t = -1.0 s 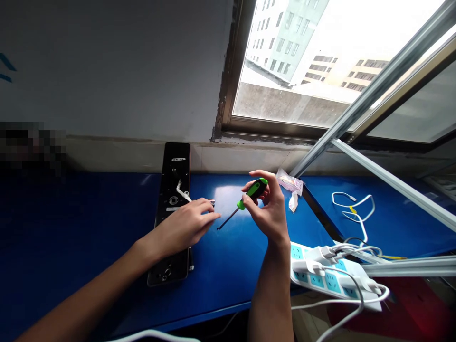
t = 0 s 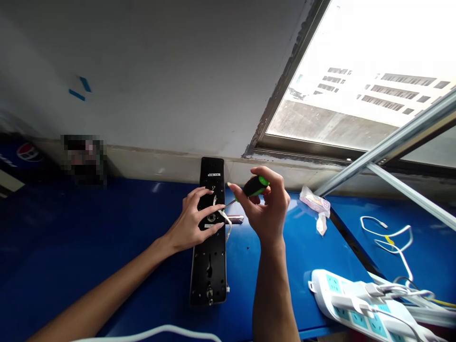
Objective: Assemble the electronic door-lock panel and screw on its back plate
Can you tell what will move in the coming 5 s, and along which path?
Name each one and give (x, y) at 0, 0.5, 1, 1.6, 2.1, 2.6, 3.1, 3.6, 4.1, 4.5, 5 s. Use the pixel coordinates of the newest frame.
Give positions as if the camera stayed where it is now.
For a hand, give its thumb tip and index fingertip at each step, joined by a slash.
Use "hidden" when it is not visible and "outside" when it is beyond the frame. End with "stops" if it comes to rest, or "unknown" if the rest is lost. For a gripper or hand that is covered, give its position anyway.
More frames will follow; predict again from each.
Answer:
right hand: (234, 186)/(248, 174) (235, 193)/(236, 170) (235, 190)/(230, 176) (237, 188)/(236, 172) (240, 191)/(238, 171) (240, 188)/(240, 173) (239, 189)/(240, 172) (243, 191)/(243, 168) (255, 193)/(259, 171) (251, 195)/(255, 173) (243, 194)/(247, 178)

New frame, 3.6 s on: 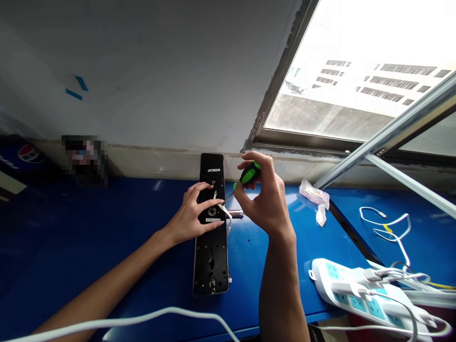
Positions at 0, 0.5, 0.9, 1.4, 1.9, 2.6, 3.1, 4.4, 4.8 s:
green and black screwdriver: (245, 179) (256, 181) (254, 182) (249, 185) (255, 186) (253, 186) (255, 185) stops
left hand: (219, 220)/(223, 202) (223, 210)/(222, 203) (219, 208)/(219, 205) (220, 209)/(223, 205) (220, 212)/(223, 206) stops
right hand: (242, 183)/(241, 160) (253, 185)/(256, 162) (250, 187)/(253, 165) (242, 186)/(245, 170) (247, 186)/(253, 159) (244, 188)/(249, 166) (246, 185)/(253, 167) (251, 182)/(257, 168) (253, 182)/(258, 168)

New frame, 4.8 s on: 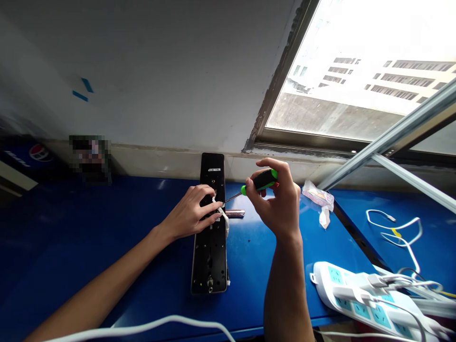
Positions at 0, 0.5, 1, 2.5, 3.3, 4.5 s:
green and black screwdriver: (256, 184) (258, 185) (258, 184) (266, 183) (292, 214) (282, 206)
left hand: (219, 214)/(224, 204) (219, 213)/(223, 204) (219, 213)/(222, 204) (224, 210)/(228, 201) (241, 230)/(239, 241) (236, 220)/(234, 221)
right hand: (252, 182)/(256, 168) (253, 182)/(257, 168) (253, 181)/(258, 168) (261, 185)/(267, 160) (287, 213)/(284, 191) (274, 209)/(277, 183)

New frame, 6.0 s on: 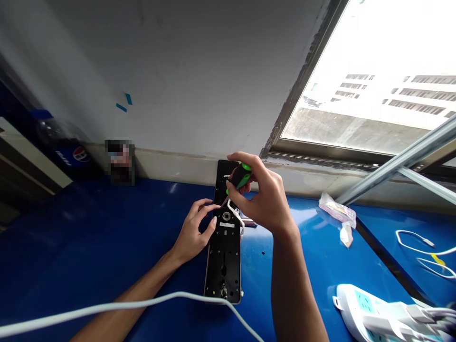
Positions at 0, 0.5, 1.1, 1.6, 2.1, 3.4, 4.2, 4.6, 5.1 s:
green and black screwdriver: (237, 182) (235, 182) (236, 182) (234, 183) (229, 183) (223, 179) (220, 185) stops
right hand: (236, 185)/(227, 161) (234, 185)/(225, 162) (232, 184)/(225, 163) (232, 184)/(224, 164) (227, 184)/(220, 164) (217, 178)/(208, 161) (215, 187)/(204, 176) (217, 184)/(205, 176) (220, 185)/(207, 174)

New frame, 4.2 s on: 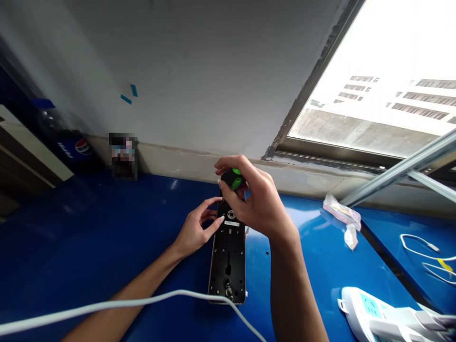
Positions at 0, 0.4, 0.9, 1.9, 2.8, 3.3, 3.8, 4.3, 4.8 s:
right hand: (224, 183)/(215, 171) (227, 180)/(215, 171) (230, 182)/(217, 169) (228, 181)/(221, 164) (228, 182)/(217, 161) (227, 181)/(218, 163) stops

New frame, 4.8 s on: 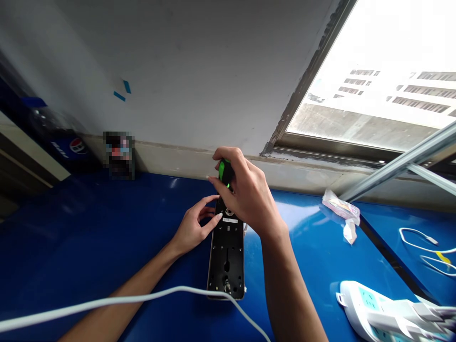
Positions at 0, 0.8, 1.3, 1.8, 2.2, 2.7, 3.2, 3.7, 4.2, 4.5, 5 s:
green and black screwdriver: (224, 177) (233, 173) (243, 173) (245, 173) (245, 173) (244, 174) (286, 197) (328, 227) (330, 233) (328, 232) (328, 220)
left hand: (222, 215)/(221, 199) (217, 209)/(219, 209) (216, 211)/(218, 210) (219, 213)/(221, 213) (218, 212)/(221, 212) (220, 215)/(222, 215) (239, 221)/(243, 223) (270, 233)/(265, 245) (267, 237)/(264, 246) (269, 243)/(265, 250) (261, 229)/(267, 232)
right hand: (220, 179)/(211, 161) (233, 182)/(222, 155) (242, 182)/(233, 153) (245, 182)/(236, 154) (245, 182)/(234, 155) (245, 183)/(234, 157) (281, 203)/(282, 177) (322, 230)/(323, 207) (325, 237)/(323, 213) (323, 235)/(320, 212) (317, 222)/(332, 196)

